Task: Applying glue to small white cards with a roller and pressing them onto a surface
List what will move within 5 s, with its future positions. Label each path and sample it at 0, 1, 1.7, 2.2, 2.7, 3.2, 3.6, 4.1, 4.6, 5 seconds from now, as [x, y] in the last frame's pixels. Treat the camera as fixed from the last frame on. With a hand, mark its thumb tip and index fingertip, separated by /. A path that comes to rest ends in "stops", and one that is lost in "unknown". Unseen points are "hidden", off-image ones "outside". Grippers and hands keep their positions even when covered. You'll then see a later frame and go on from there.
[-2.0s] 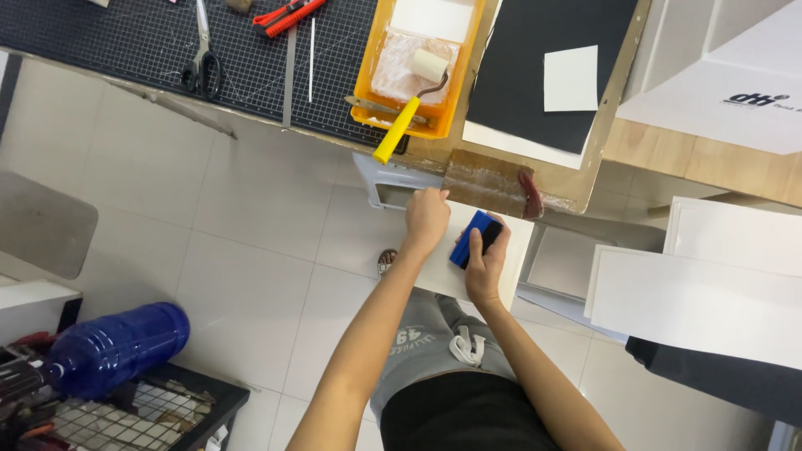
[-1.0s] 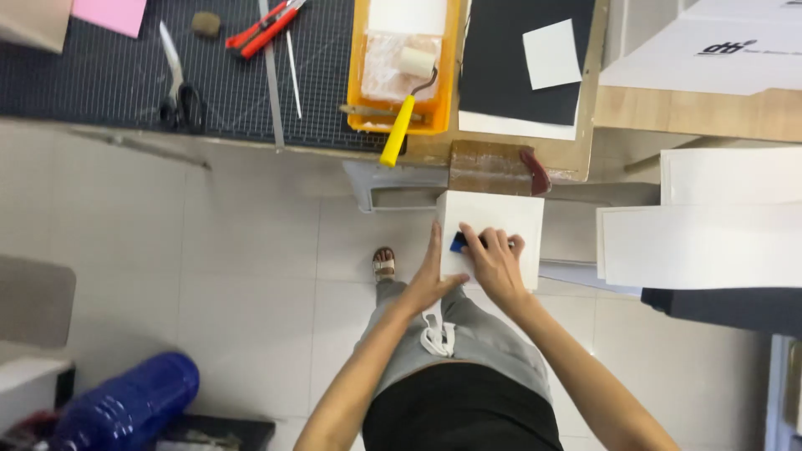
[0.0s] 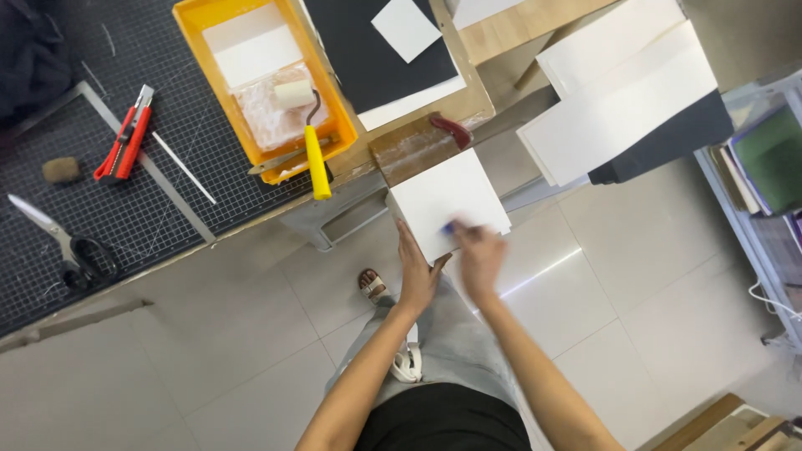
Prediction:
blue and black squeegee: [451, 229] [453, 174] [397, 193] [395, 200] [413, 216] [439, 172] [478, 168] [427, 232] [505, 222] [504, 213]
left hand: [449, 252]/[400, 221] [440, 215]/[398, 212] [435, 202]/[396, 209] [395, 157]/[415, 194] [377, 170]/[403, 200] [389, 184]/[433, 193] [393, 176]/[439, 190] [413, 187]/[438, 200] [431, 200]/[405, 188] [466, 210]/[492, 188]
right hand: [489, 236]/[474, 223] [456, 177]/[449, 167] [402, 191]/[396, 174] [409, 197]/[402, 196] [416, 218]/[406, 216] [467, 173]/[469, 157] [471, 178]/[470, 163] [440, 233]/[442, 215] [492, 228]/[507, 213] [506, 216]/[507, 198]

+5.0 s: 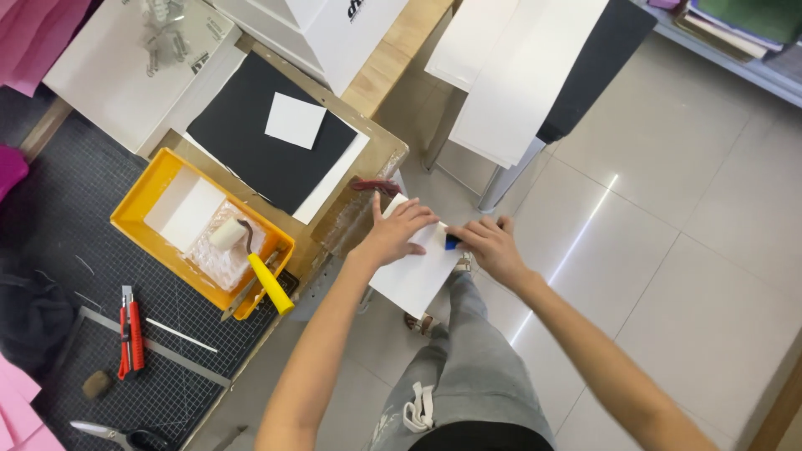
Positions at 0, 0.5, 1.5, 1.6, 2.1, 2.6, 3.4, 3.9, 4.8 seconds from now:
blue and black squeegee: [452, 242] [436, 228] [454, 222] [436, 208] [406, 208] [383, 235] [413, 229] [352, 290] [397, 235]
white paper-covered box: [411, 257] [406, 259] [403, 247] [405, 247] [404, 248] [405, 258] [397, 264] [401, 259] [391, 264]
left hand: [422, 253]/[435, 220] [397, 250]/[404, 204] [447, 272]/[423, 236] [451, 272]/[423, 237] [449, 267]/[424, 238] [447, 272]/[425, 244] [423, 300]/[362, 295] [422, 301]/[366, 291] [418, 309]/[362, 296]
right hand: [455, 244]/[448, 226] [436, 227]/[426, 227] [449, 225]/[440, 211] [430, 213]/[423, 200] [412, 213]/[401, 203] [383, 237]/[371, 228] [413, 234]/[401, 207] [362, 295]/[344, 291] [393, 251]/[385, 228]

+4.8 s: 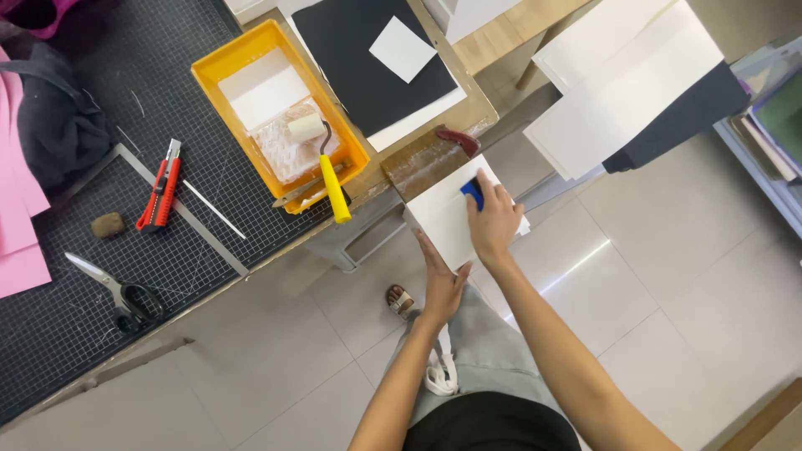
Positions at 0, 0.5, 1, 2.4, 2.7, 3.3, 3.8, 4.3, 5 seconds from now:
blue and black squeegee: [472, 192] [422, 219] [460, 201] [481, 245] [552, 209] [525, 208] [520, 195] [519, 224] [513, 200]
white paper-covered box: [462, 214] [469, 213] [465, 214] [474, 215] [482, 207] [480, 200] [480, 199] [473, 212] [470, 212]
left hand: [471, 265]/[421, 235] [464, 262]/[427, 233] [473, 264]/[421, 234] [478, 263]/[430, 228] [488, 257]/[468, 214] [507, 243]/[475, 185] [514, 240]/[475, 187] [422, 217]/[430, 223] [510, 233]/[471, 191]
right hand: [462, 206]/[465, 181] [421, 229]/[422, 197] [464, 215]/[460, 202] [479, 255]/[486, 236] [542, 218]/[548, 197] [524, 203]/[511, 195] [520, 197]/[512, 182] [511, 232]/[512, 203] [509, 191]/[509, 174]

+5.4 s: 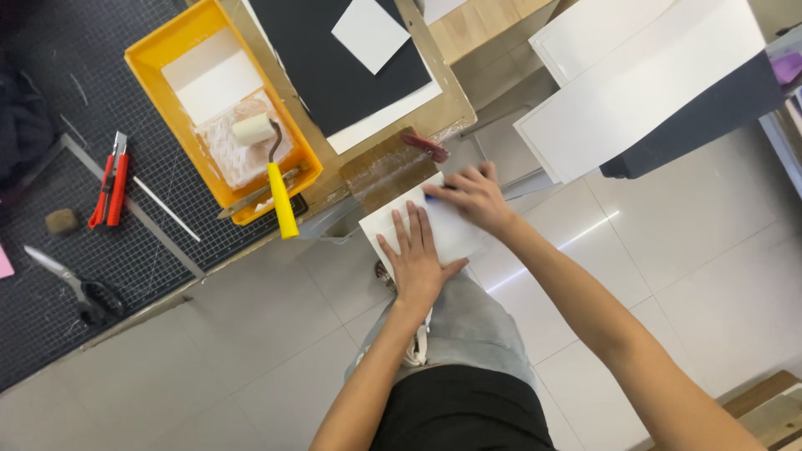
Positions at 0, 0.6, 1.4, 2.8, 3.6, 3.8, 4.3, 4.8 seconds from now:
blue and black squeegee: [434, 194] [424, 197] [371, 231] [479, 244] [437, 189] [437, 261] [377, 240] [384, 270]
left hand: [465, 266]/[422, 212] [441, 280]/[360, 247] [430, 281]/[371, 246] [426, 291]/[374, 254] [429, 281]/[377, 246] [434, 283]/[376, 246] [427, 284]/[373, 249] [424, 289]/[373, 252]
right hand: [446, 198]/[430, 194] [431, 200]/[412, 186] [380, 232]/[357, 221] [463, 257]/[470, 238] [447, 193]/[437, 179] [448, 251]/[430, 243] [393, 242]/[376, 236] [395, 268]/[381, 258]

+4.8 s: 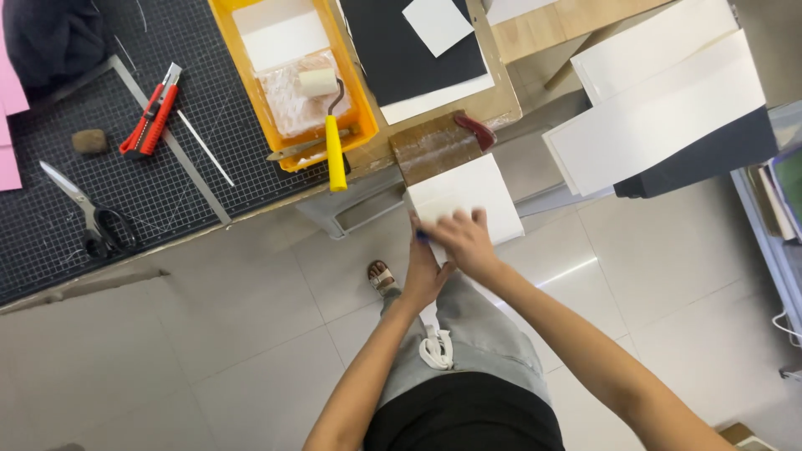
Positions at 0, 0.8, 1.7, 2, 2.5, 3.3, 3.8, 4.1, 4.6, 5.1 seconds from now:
blue and black squeegee: [422, 234] [432, 192] [489, 221] [530, 227] [474, 233] [511, 220] [487, 192] [489, 199] [501, 157] [543, 249]
white paper-covered box: [464, 208] [458, 211] [457, 210] [462, 210] [468, 209] [464, 208] [466, 205] [467, 207] [466, 211] [481, 209]
left hand: [459, 258]/[413, 216] [456, 260]/[416, 217] [455, 260]/[410, 218] [455, 258]/[411, 217] [462, 256]/[418, 215] [463, 255]/[418, 214] [463, 255]/[417, 215] [464, 257]/[418, 215] [457, 263]/[417, 216] [469, 255]/[443, 217]
right hand: [434, 233]/[421, 222] [442, 200]/[450, 174] [476, 236]/[492, 217] [515, 236]/[543, 216] [485, 246]/[490, 219] [518, 217]/[500, 208] [501, 200]/[484, 192] [502, 202]/[486, 195] [510, 169]/[504, 148] [543, 239]/[537, 226]

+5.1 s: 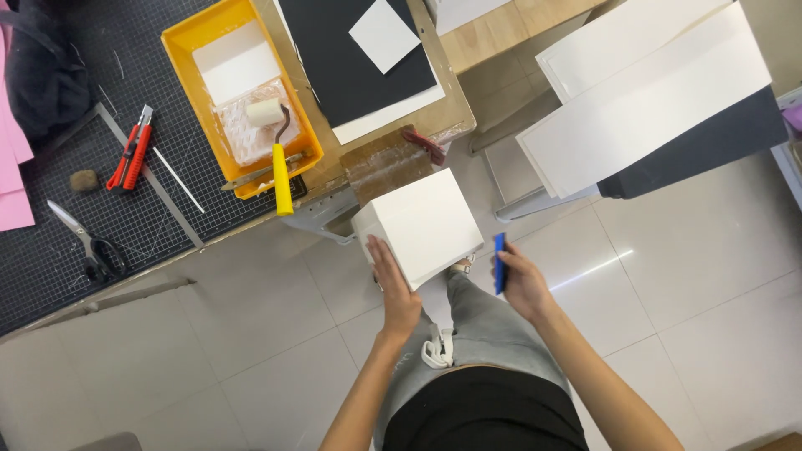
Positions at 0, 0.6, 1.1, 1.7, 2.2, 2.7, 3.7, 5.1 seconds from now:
blue and black squeegee: [500, 263] [494, 227] [428, 193] [431, 194] [363, 236] [366, 252] [432, 226] [473, 246]
white paper-covered box: [420, 228] [407, 228] [408, 229] [404, 228] [408, 231] [399, 233] [398, 230] [398, 243]
left hand: [410, 274]/[381, 238] [464, 256]/[441, 211] [447, 261]/[421, 216] [417, 271]/[358, 243] [411, 272]/[350, 246] [408, 276]/[347, 248] [407, 277]/[355, 244] [437, 282]/[432, 248]
right hand: [498, 253]/[495, 239] [484, 228]/[490, 209] [431, 191]/[429, 184] [428, 204]/[426, 180] [377, 234]/[355, 226] [382, 251]/[359, 244] [425, 238]/[433, 215] [466, 232]/[477, 216]

